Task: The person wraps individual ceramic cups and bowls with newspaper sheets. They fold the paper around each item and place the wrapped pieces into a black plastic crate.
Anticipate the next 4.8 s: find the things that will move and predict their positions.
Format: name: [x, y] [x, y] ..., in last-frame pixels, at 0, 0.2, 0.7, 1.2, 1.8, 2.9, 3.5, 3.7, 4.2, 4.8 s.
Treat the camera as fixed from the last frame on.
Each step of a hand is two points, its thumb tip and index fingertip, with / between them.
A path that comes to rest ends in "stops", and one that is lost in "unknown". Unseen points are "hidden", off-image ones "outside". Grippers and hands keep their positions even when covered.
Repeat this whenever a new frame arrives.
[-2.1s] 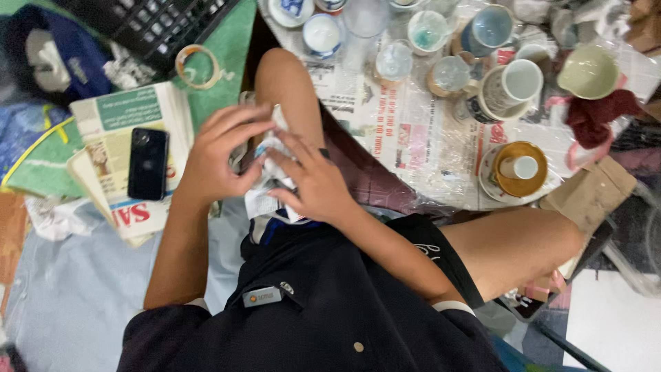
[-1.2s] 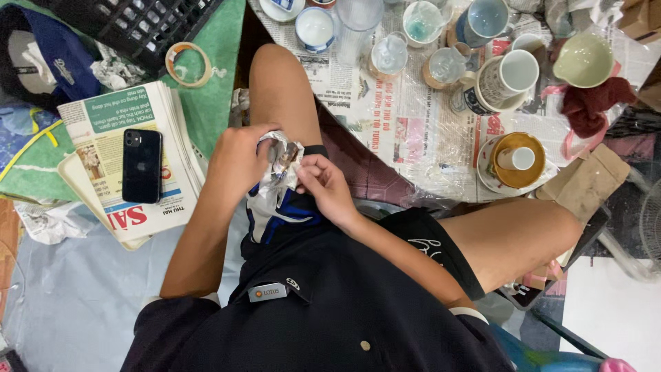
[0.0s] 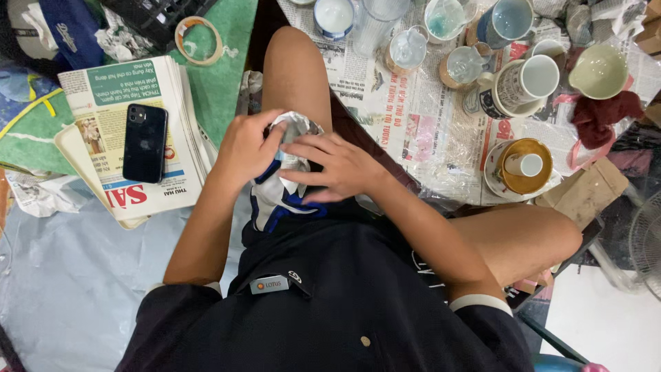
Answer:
small cup wrapped in newspaper: [292, 145] [297, 140] [291, 134] [296, 131] [297, 133] [536, 50] [561, 12] [548, 10] stops
left hand: [284, 125]/[286, 114] [290, 122]/[292, 109] [287, 127]/[290, 112] [291, 117]/[295, 102] [289, 120]/[295, 107] [500, 69]/[503, 44] [477, 94]/[498, 51] [476, 98]/[498, 61] [466, 99]/[495, 67] outside
right hand: [305, 189]/[285, 172] [302, 171]/[294, 167] [286, 175]/[295, 159] [303, 158]/[301, 144] [304, 161]/[296, 136] [526, 81]/[543, 52] [557, 27]/[563, 21] [539, 31]/[543, 24] outside [382, 78]/[355, 69]

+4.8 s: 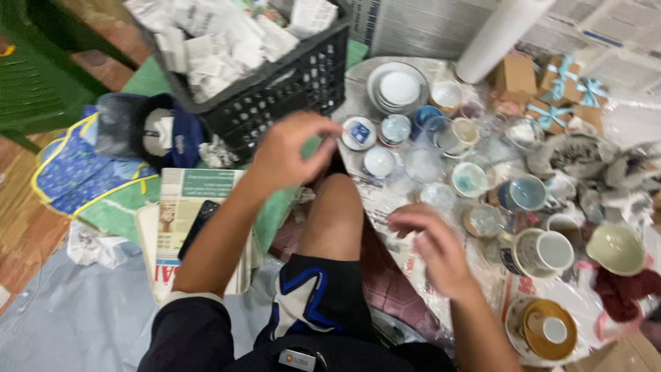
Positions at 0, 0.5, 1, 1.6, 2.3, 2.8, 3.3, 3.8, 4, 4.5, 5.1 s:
newspaper sheet with blue headline: hidden [177, 47] [167, 57] [437, 293] [424, 274] [433, 273] [437, 272] [430, 265] [429, 260] [430, 257] [447, 280]
left hand: [330, 143]/[336, 130] [185, 58]/[164, 59] [156, 69]/[156, 74] [425, 310]/[440, 279] [405, 258]/[414, 264] [416, 258]/[406, 262] [418, 273]/[414, 276] [414, 257]/[409, 261] [411, 246]/[401, 254] [422, 263]/[408, 262] [424, 266]/[419, 256]
right hand: [417, 235]/[396, 221] [313, 272]/[299, 257] [321, 273]/[312, 252] [426, 299]/[424, 294] [452, 291]/[445, 294] [427, 296]/[436, 286] [417, 283]/[439, 270] [415, 283]/[431, 282] [426, 286]/[436, 291] [421, 287]/[439, 285] [487, 289]/[490, 292]

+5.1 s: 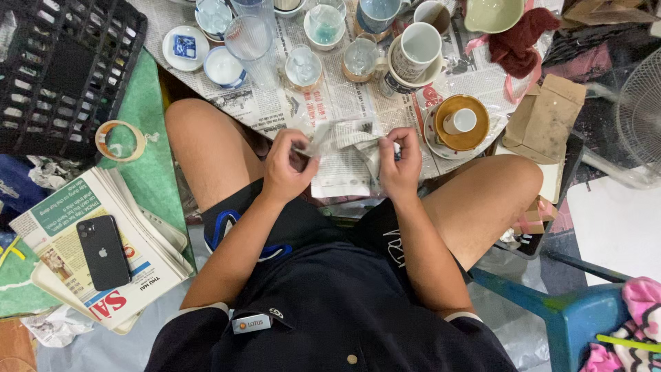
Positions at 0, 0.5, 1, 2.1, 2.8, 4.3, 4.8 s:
newspaper sheet with blue headline: [344, 155] [350, 173] [294, 194] [215, 192] [210, 193] [230, 177] [233, 195]
small blue and white bowl: [224, 66] [224, 66] [224, 66] [224, 66] [200, 70] [208, 195] [209, 196]
left hand: [315, 156]/[305, 150] [322, 176]/[315, 152] [315, 233]/[295, 183] [263, 217]/[254, 186] [260, 218]/[251, 189] [234, 222]/[211, 198] [240, 210]/[221, 199]
right hand: [383, 138]/[388, 139] [403, 135]/[397, 137] [329, 152]/[331, 155] [233, 105]/[233, 100] [216, 104]/[209, 101] [237, 193]/[226, 182] [232, 174]/[227, 169]

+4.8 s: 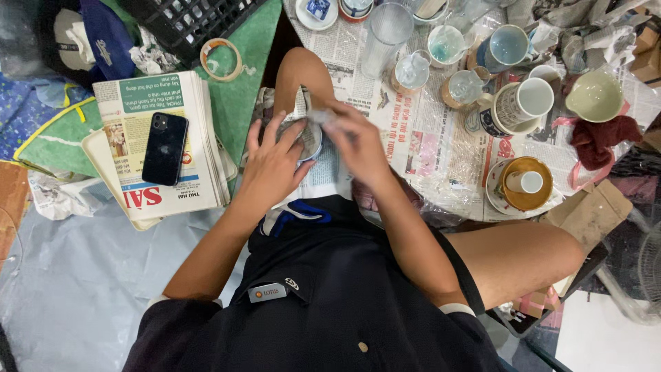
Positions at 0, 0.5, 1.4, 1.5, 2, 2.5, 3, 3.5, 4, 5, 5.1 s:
newspaper sheet with blue headline: [315, 150] [294, 160] [296, 157] [297, 156] [296, 144] [293, 147] [292, 137] [297, 137] [360, 136] outside outside
left hand: [313, 166]/[300, 148] [290, 133]/[304, 84] [307, 129]/[312, 114] [302, 125]/[312, 111] [293, 129]/[298, 99] [278, 179]/[285, 167] [296, 143]/[287, 136] [294, 138]/[297, 107] [364, 119]/[369, 106] [460, 150]/[479, 126] [459, 149]/[479, 125]
right hand: [328, 130]/[323, 123] [295, 171]/[301, 137] [318, 157]/[317, 138] [307, 169]/[306, 143] [307, 170]/[315, 131] [320, 169]/[311, 135] [315, 165]/[316, 151] [314, 168]/[301, 157] [375, 168]/[363, 156] [526, 7]/outside [517, 13]/outside

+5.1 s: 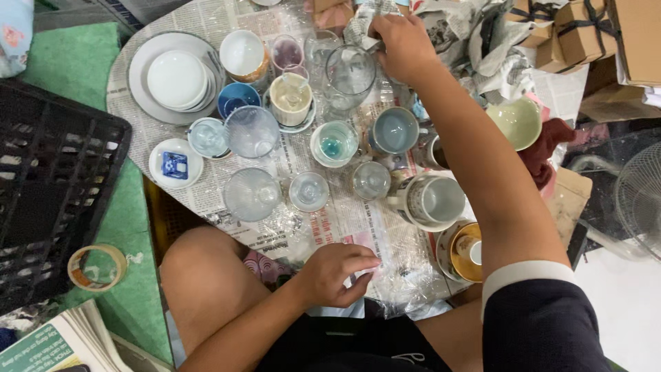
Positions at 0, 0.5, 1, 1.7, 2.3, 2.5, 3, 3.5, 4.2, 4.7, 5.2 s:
newspaper sheet with blue headline: [368, 26] [349, 30] [349, 30] [349, 30] [349, 30] [349, 30] [349, 30] hidden hidden hidden hidden
newspaper sheet with red masthead: hidden hidden hidden hidden outside outside [298, 340] [321, 296] [344, 272] [344, 277] [329, 270]
left hand: [370, 274]/[374, 259] [365, 280]/[373, 266] [110, 352]/[68, 348] outside outside outside [287, 306]/[284, 294] [313, 287]/[328, 273] [321, 299]/[290, 249] [329, 318]/[337, 283] [314, 266]/[318, 253]
right hand: [379, 54]/[373, 33] [412, 31]/outside outside outside outside outside [322, 329]/[320, 316] [331, 295]/[333, 292] [399, 262]/[389, 257] [367, 271]/[357, 266] [362, 269]/[351, 266]

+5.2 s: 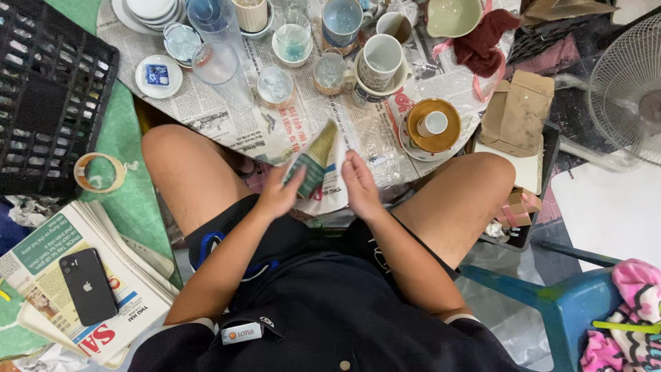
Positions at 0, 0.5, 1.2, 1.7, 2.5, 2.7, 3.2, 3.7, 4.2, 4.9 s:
newspaper sheet with red masthead: [318, 172] [252, 196] [235, 227] [230, 234] [210, 226] [208, 215] [228, 219] [203, 219] [211, 226] [202, 205]
tall white patterned cup: [380, 59] [380, 59] [380, 59] [381, 66] [284, 121] [224, 165] [175, 166] [183, 167] [184, 180] [182, 177]
left hand: [305, 170]/[309, 164] [190, 140]/[180, 136] [200, 171]/[187, 154] [204, 184]/[191, 174] [232, 224]/[219, 193] [251, 237]/[229, 192] [235, 244]/[249, 234] [184, 198]/[174, 186] [192, 207]/[174, 163] [195, 193]/[168, 161]
right hand: [346, 163]/[337, 163] [327, 182]/[330, 182] [354, 121]/[376, 82] [369, 90]/[384, 39] [289, 146]/[307, 84] [244, 186]/[244, 127] [195, 186]/[187, 137] [204, 188]/[186, 141] [216, 205]/[185, 152] [215, 184]/[183, 156]

